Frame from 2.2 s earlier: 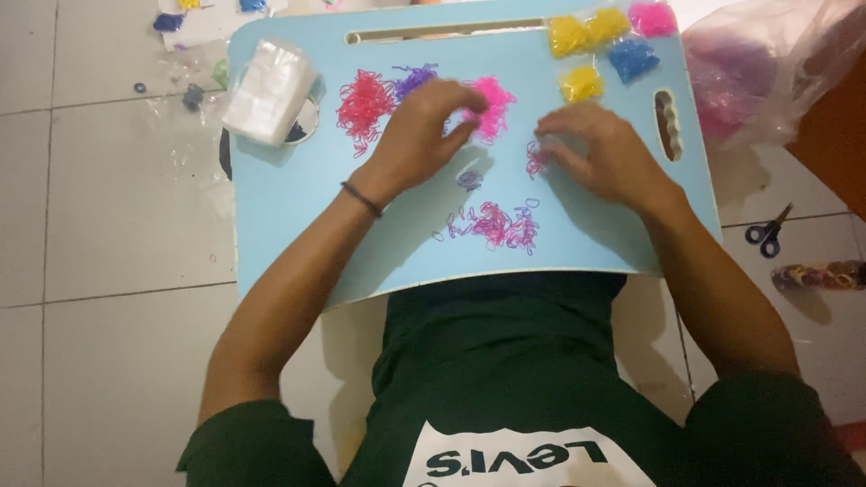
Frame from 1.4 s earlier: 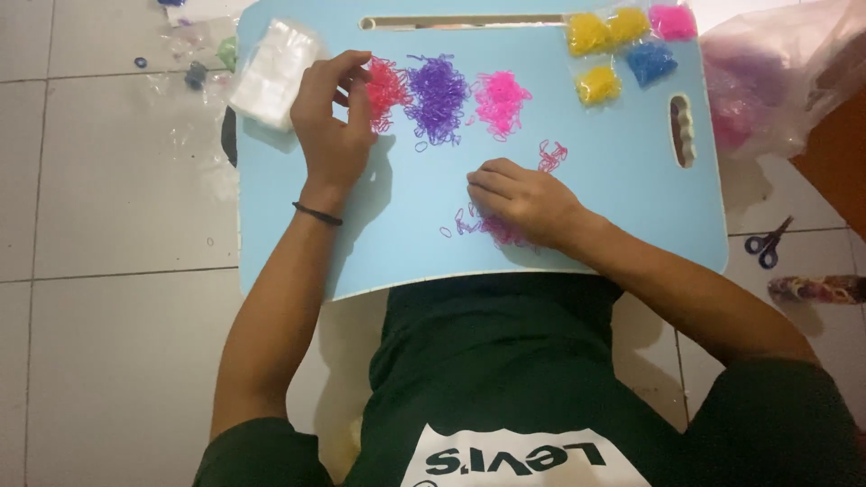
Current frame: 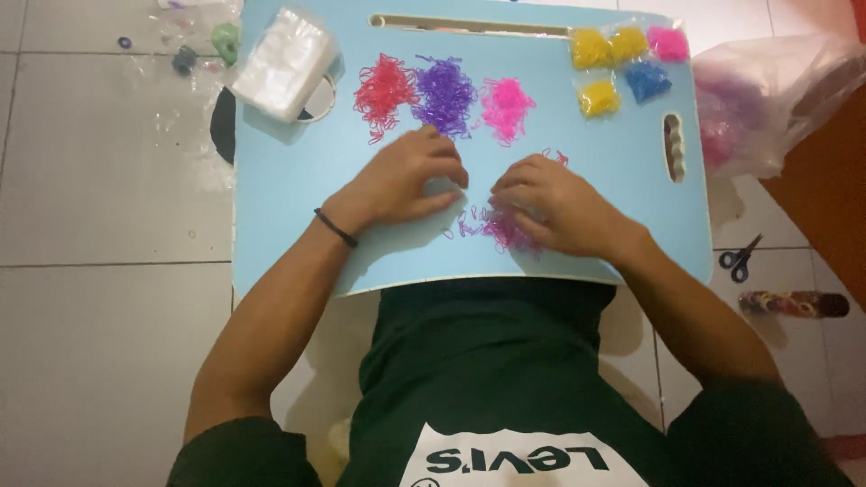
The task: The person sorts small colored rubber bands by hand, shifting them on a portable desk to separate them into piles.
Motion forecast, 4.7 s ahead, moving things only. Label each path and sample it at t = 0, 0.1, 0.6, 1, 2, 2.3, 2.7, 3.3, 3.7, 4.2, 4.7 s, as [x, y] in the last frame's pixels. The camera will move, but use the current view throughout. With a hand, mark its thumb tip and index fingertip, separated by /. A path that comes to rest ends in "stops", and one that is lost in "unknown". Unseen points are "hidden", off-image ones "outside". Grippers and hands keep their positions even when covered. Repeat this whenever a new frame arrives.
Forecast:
left hand: [454, 193]/[457, 185] [462, 204]/[466, 198] [459, 181]/[459, 177] [451, 158]/[457, 151] [471, 221]/[474, 221] [469, 217]/[478, 214] [456, 224]/[454, 225] [462, 223]/[460, 221] [461, 224]/[454, 222] [463, 224]/[454, 222] [459, 202]/[453, 201]
right hand: [515, 215]/[499, 210] [510, 224]/[488, 211] [497, 217]/[476, 202] [473, 237]/[448, 230] [503, 216]/[487, 211] [499, 206]/[482, 196] [496, 244]/[472, 239] [495, 237]/[474, 233] [496, 234]/[479, 227] [492, 225]/[479, 217] [537, 199]/[523, 184]

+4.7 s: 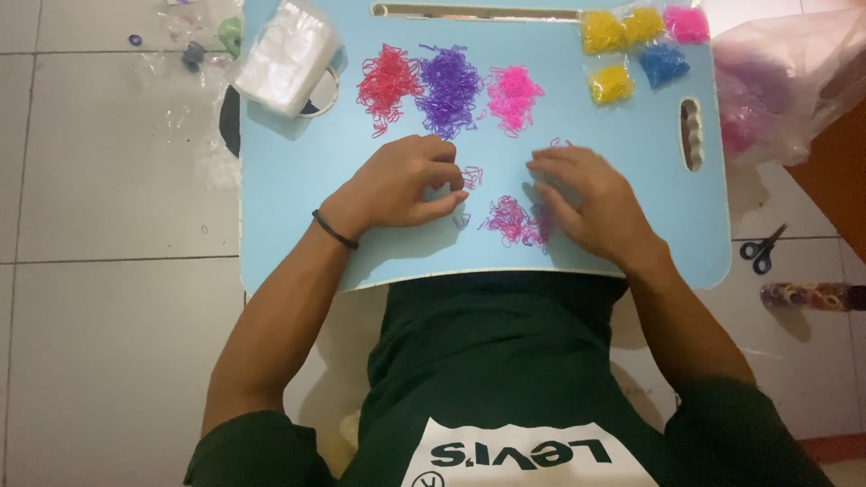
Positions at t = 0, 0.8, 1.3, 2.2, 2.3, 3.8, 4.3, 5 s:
left hand: [459, 191]/[455, 190] [471, 207]/[476, 198] [460, 208]/[458, 201] [485, 213]/[494, 204] [509, 209]/[523, 200] [470, 224]/[487, 204] [460, 228]/[481, 202] [477, 230]/[499, 208]
right hand: [541, 187]/[527, 171] [511, 239]/[501, 200] [524, 237]/[513, 205] [542, 218]/[540, 196] [545, 217]/[542, 195] [510, 261]/[506, 212] [516, 244]/[520, 206] [532, 221]/[535, 197]

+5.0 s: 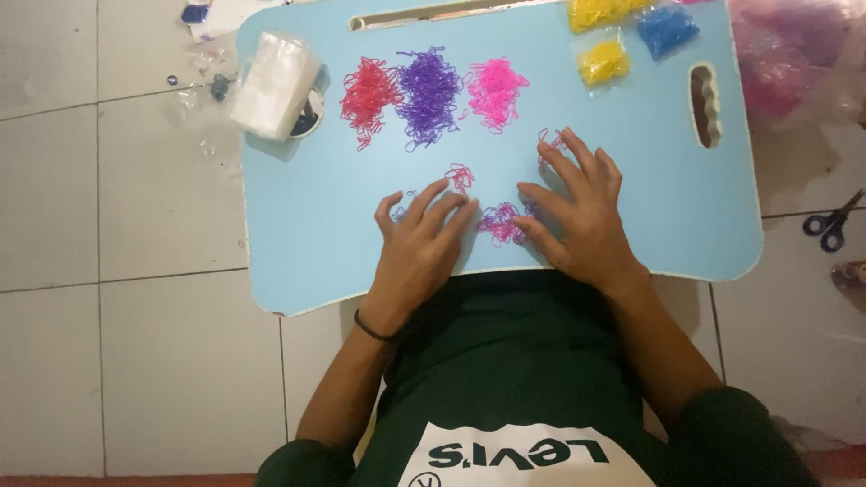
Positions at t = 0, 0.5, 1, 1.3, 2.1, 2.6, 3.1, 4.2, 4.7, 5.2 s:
left hand: [462, 229]/[478, 205] [466, 229]/[487, 208] [440, 238]/[453, 231] [444, 236]/[449, 231] [471, 242]/[486, 222] [453, 247]/[462, 228] [457, 249]/[461, 227] [457, 245]/[464, 218] [462, 246]/[471, 219] [457, 243]/[462, 223]
right hand: [512, 217]/[516, 190] [513, 217]/[517, 190] [513, 216]/[516, 193] [514, 215]/[518, 194] [519, 213]/[521, 194] [491, 265]/[478, 223] [476, 275]/[460, 225] [474, 266]/[465, 221] [472, 253]/[471, 200] [478, 256]/[475, 224]

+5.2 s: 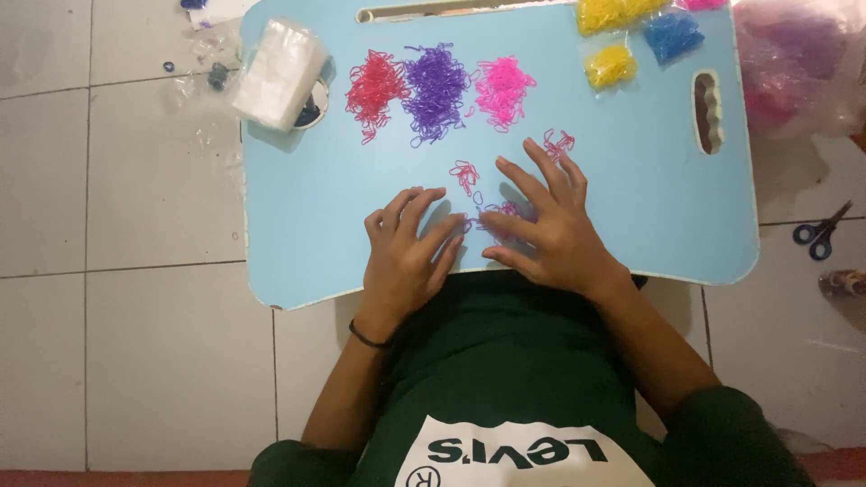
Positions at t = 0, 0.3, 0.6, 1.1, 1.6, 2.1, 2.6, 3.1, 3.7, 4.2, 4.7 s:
right hand: [480, 252]/[478, 220] [479, 251]/[474, 212] [479, 254]/[475, 214] [478, 267]/[472, 232] [479, 257]/[475, 220] [483, 248]/[486, 224] [483, 255]/[482, 228] [489, 241]/[491, 221] [496, 234]/[489, 230] [516, 212]/[501, 196] [487, 228]/[475, 204]

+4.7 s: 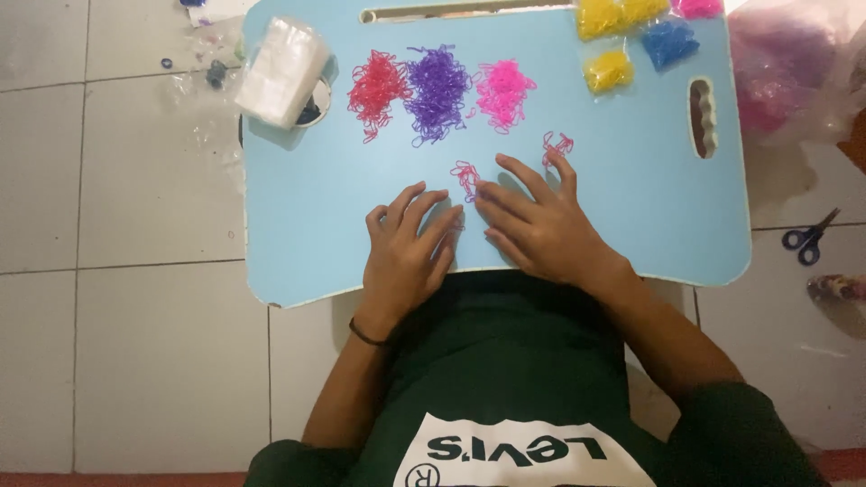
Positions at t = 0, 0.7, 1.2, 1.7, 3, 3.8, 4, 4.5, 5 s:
small bunch of purple rubber bands: [475, 196] [501, 180] [500, 183] [497, 182] [412, 205] [412, 205] [431, 190] [448, 149] [456, 124]
left hand: [454, 236]/[463, 211] [449, 232]/[456, 209] [447, 234]/[456, 211] [449, 234]/[456, 211] [385, 219]/[389, 195] [404, 245]/[406, 234] [426, 212]/[438, 198] [406, 154]/[426, 145] [442, 142]/[465, 132]
right hand: [485, 229]/[474, 205] [534, 187]/[523, 186] [525, 236]/[517, 227] [516, 202]/[509, 194] [440, 221]/[439, 213] [607, 190]/[603, 179] [614, 190]/[612, 175] [615, 189]/[604, 184] [611, 188]/[602, 182]

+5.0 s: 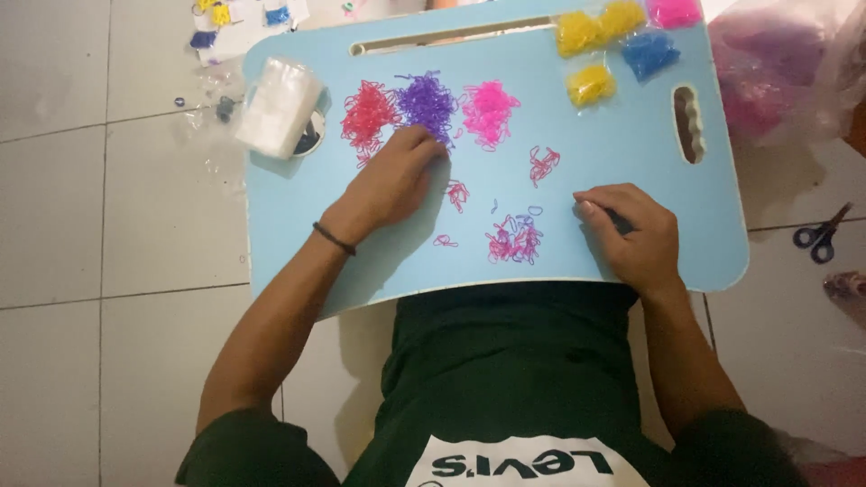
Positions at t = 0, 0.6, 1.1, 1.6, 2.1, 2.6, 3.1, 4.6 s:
small bunch of red rubber bands: [457, 195] [457, 195] [457, 195] [453, 197] [400, 188] [365, 154] [363, 158] hidden
left hand: [423, 166]/[444, 156] [469, 208]/[486, 196] [432, 152]/[435, 148] [446, 229]/[463, 210] [394, 207]/[409, 195] [358, 139]/[369, 129] [440, 271]/[460, 253] [470, 136]/[467, 138]

